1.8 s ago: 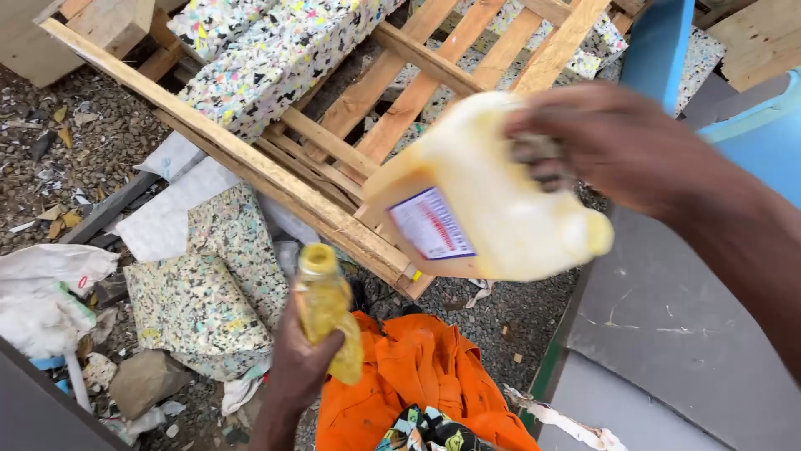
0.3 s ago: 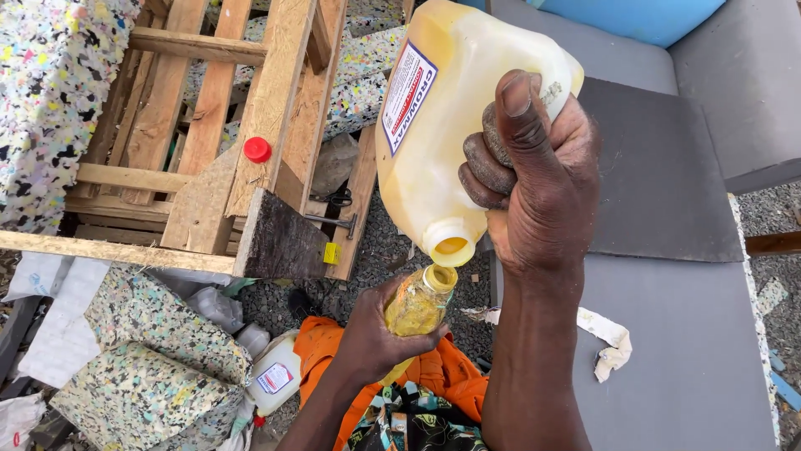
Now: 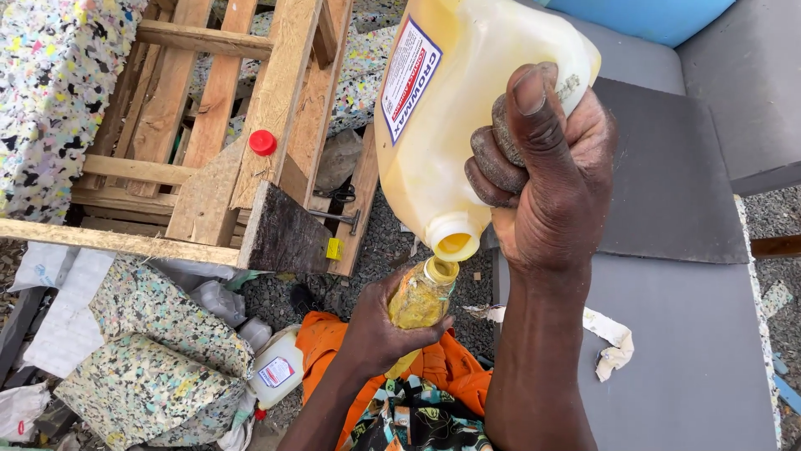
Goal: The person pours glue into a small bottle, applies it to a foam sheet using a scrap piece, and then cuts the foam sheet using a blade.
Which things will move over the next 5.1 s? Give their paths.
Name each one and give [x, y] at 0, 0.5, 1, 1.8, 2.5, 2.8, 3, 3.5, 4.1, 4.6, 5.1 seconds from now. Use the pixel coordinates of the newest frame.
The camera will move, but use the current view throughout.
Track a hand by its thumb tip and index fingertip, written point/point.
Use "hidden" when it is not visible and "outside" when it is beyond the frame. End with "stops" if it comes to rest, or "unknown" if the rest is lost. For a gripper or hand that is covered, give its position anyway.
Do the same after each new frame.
large plastic glue jug: [461, 110] [464, 118] [483, 129] [482, 122] [487, 123] [492, 128] [496, 132] [499, 137] [511, 132] stops
left hand: [452, 324]/[441, 289] [451, 325]/[439, 288] [444, 326]/[435, 297] stops
right hand: [526, 86]/[534, 138] [524, 101]/[543, 149] [555, 115]/[570, 155] [572, 105]/[578, 144] [574, 109]/[606, 157] [583, 118]/[609, 161] [594, 119]/[616, 162] [601, 130]/[625, 167] [627, 132]/[617, 156] [622, 135]/[642, 167] [624, 129]/[628, 160]

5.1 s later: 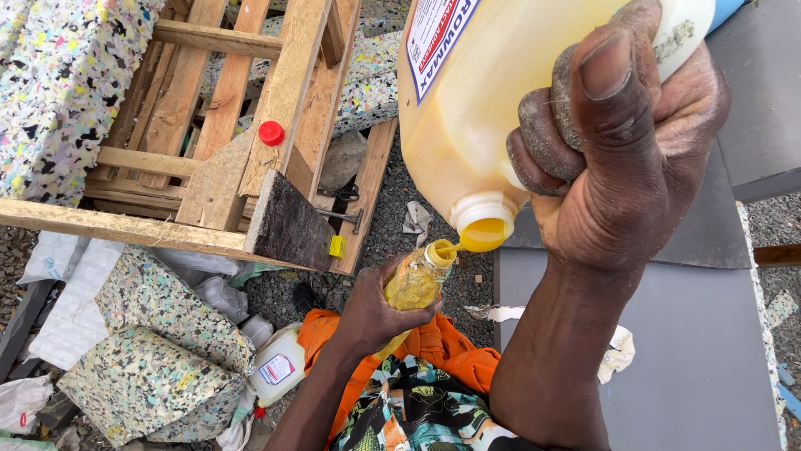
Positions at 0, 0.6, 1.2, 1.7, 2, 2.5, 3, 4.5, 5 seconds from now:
right hand: [599, 53]/[611, 108] [599, 53]/[620, 112] [603, 55]/[626, 111] [597, 61]/[626, 119] [601, 56]/[626, 111] [605, 52]/[632, 112] [606, 50]/[627, 109] [599, 63]/[630, 120] [597, 65]/[639, 123]

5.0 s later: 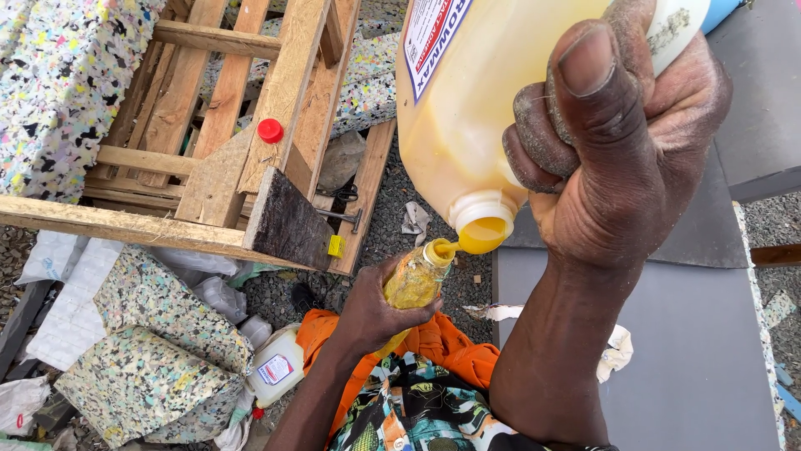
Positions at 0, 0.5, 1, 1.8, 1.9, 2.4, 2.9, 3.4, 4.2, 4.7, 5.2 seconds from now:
large plastic glue jug: [503, 75] [504, 72] [504, 68] [504, 65] [505, 65] [506, 67] [507, 69] [505, 72] [479, 79] [436, 91] [397, 102]
small glue-stained bottle: [412, 283] [412, 282] [412, 280] [412, 279] [412, 278] [415, 278] [416, 279] [415, 280] [411, 283] [401, 279] [384, 284]
left hand: [438, 308]/[432, 260] [439, 306]/[434, 262] [439, 303]/[435, 262] [439, 300]/[436, 262] [441, 300]/[435, 261] [444, 302]/[437, 259] [445, 302]/[438, 260] [444, 305]/[438, 258] [440, 306]/[431, 254] [431, 303]/[422, 253] [417, 305]/[412, 259]
right hand: [583, 45]/[627, 107] [571, 38]/[627, 101] [561, 35]/[630, 101] [561, 31]/[630, 98] [566, 30]/[634, 98] [564, 36]/[633, 103] [566, 34]/[635, 102] [565, 40]/[631, 103] [527, 31]/[592, 96] [464, 16]/[522, 80] [394, 20]/[459, 74]

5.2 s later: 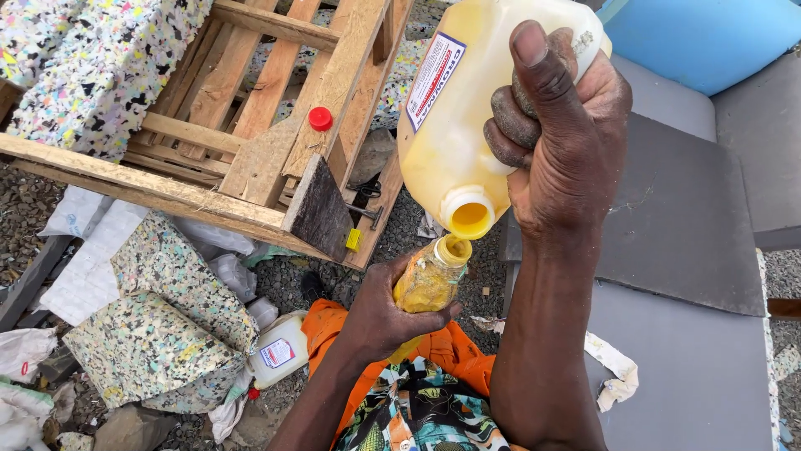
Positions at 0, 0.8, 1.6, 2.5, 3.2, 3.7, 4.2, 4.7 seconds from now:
large plastic glue jug: [478, 110] [373, 150] [184, 162] [208, 136] stops
small glue-stained bottle: [425, 284] [66, 332] outside [29, 162] [30, 152] [41, 155] [43, 158] [37, 153]
red screw cap: [320, 118] [320, 118] hidden [298, 19] [247, 68] [248, 66] [256, 69] [262, 69]
left hand: [458, 310]/[454, 264] [112, 314]/[86, 289] [57, 193]/[30, 135] [95, 159]/[66, 106] [90, 147]/[61, 99] [99, 152]/[71, 112] [100, 157]/[69, 113] [92, 150]/[65, 104]
right hand: [523, 35]/[563, 93] [355, 51]/[400, 92] [109, 130]/[107, 106] [288, 13]/outside [242, 82]/[216, 50] [227, 86]/[256, 40] [244, 82]/[207, 42] [233, 82]/[239, 33]

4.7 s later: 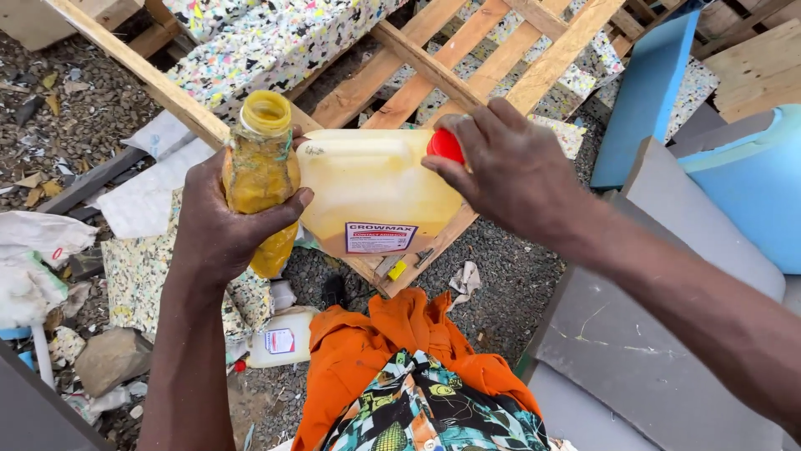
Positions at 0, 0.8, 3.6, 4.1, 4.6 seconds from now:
small glue-stained bottle: [264, 182] [268, 183] [451, 356] [470, 400] [487, 438]
red screw cap: [446, 148] [444, 147] [459, 289] stops
white cloth scrap with blue bottle cap: [563, 445] [563, 445] [563, 445] [563, 445] outside
left hand: [310, 197]/[299, 143] [312, 199]/[283, 180] [450, 376]/[468, 336] unknown
right hand: [430, 164]/[450, 120] [423, 135]/[451, 131] outside outside outside

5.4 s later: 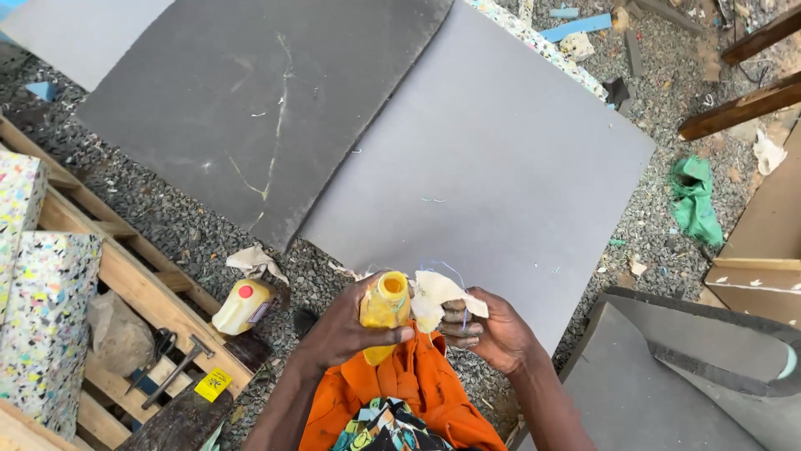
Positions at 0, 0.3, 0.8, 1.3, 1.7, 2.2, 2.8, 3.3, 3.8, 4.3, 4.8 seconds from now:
small glue-stained bottle: [384, 313] [352, 325] [348, 339] [337, 324] [359, 306] [365, 306] [351, 302] [347, 315] [338, 312] [329, 313] [344, 355]
white cloth scrap with blue bottle cap: [438, 296] [410, 303] [409, 304] [424, 272] [427, 270] [415, 277] [401, 277] [372, 305] [380, 292] [383, 309] [372, 324]
left hand: [410, 337]/[412, 293] [385, 351]/[381, 317] [381, 364]/[375, 328] [370, 347]/[364, 296] [369, 345]/[361, 298] [368, 342]/[357, 297] [357, 341]/[345, 301] [358, 347]/[350, 303] [343, 337]/[339, 298] [339, 324]/[340, 286] [358, 399]/[367, 342]
right hand: [460, 299]/[456, 307] [450, 296]/[441, 276] [435, 275]/[423, 277] [460, 253]/[446, 255] [455, 240]/[439, 242] [431, 250]/[417, 261] [433, 300]/[403, 275] [383, 319]/[370, 295] [379, 301]/[392, 289] [388, 274]/[405, 309] [361, 334]/[383, 322]

